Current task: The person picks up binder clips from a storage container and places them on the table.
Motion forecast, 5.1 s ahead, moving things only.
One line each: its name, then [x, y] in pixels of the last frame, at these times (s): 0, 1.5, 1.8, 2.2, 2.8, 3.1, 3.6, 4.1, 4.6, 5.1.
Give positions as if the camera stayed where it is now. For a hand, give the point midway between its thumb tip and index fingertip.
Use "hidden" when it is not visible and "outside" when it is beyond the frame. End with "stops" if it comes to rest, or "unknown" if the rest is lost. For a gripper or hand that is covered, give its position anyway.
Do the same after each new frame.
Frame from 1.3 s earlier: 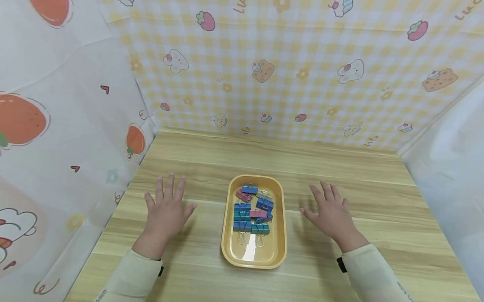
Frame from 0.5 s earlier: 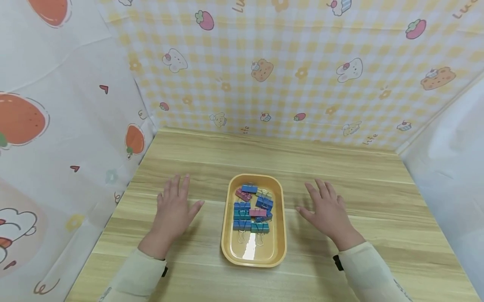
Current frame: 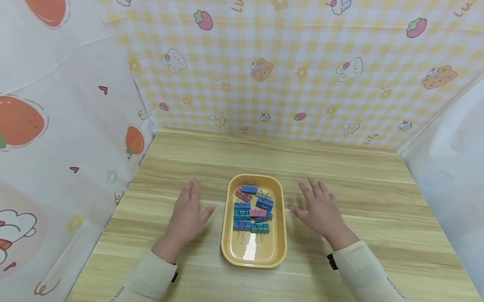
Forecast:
left hand: [203, 194] [221, 204] [223, 205] [228, 207] stops
right hand: [294, 196] [270, 196] [265, 197] [259, 198] [252, 208] [251, 211] [251, 217] [248, 220] stops

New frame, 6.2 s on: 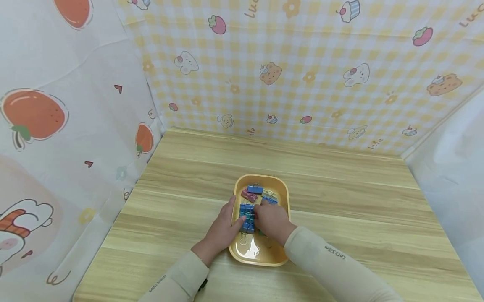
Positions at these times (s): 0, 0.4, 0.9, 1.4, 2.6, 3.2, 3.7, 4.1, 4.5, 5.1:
pink binder clip: [256, 215] [256, 215] [257, 215] [260, 212] [278, 200] [289, 197] [294, 199] [295, 200] [296, 202] [295, 206]
right hand: [253, 220] [253, 220] [254, 221] [257, 218] [274, 203] [285, 201] [289, 202] [292, 202] [294, 205] [292, 209]

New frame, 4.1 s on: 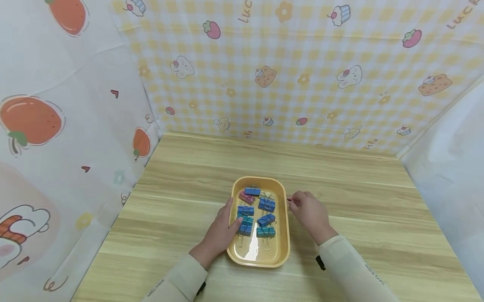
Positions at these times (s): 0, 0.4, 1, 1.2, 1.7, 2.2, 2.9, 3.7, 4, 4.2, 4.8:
pink binder clip: [292, 200] [293, 203] [292, 206] stops
right hand: [289, 203] [290, 205] [289, 209] [288, 210] [287, 211] [286, 214] [286, 214] [287, 215] [287, 214] [287, 212] [290, 205]

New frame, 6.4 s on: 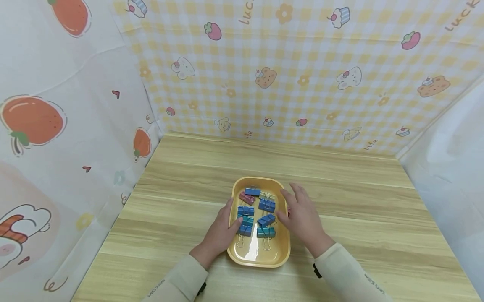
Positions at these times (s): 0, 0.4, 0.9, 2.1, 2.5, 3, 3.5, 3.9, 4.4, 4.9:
right hand: [277, 202] [271, 205] [263, 213] [258, 232] [258, 235] stops

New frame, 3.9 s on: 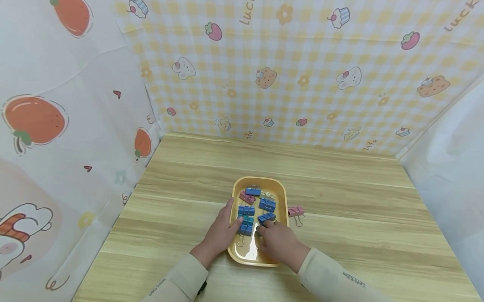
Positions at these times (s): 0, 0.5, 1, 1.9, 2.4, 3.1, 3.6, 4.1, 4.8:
teal binder clip: hidden hidden hidden hidden [258, 230] [259, 230] [259, 229] [261, 225] [275, 209]
right hand: [257, 238] [257, 238] [257, 236] [259, 237] [259, 235] [257, 232] [256, 230] [258, 226] [271, 210]

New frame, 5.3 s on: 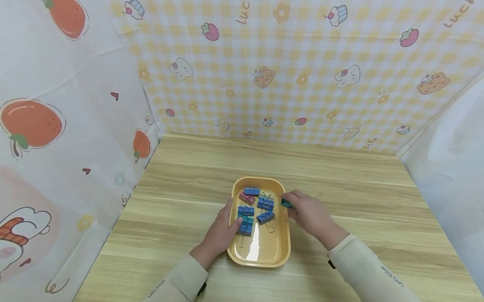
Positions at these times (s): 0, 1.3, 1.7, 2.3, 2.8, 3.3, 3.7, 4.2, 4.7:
teal binder clip: [287, 204] [308, 207] [311, 210] stops
right hand: [282, 205] [306, 207] [308, 210] [309, 214] [308, 214] [307, 214] [307, 215] [303, 212] [296, 204]

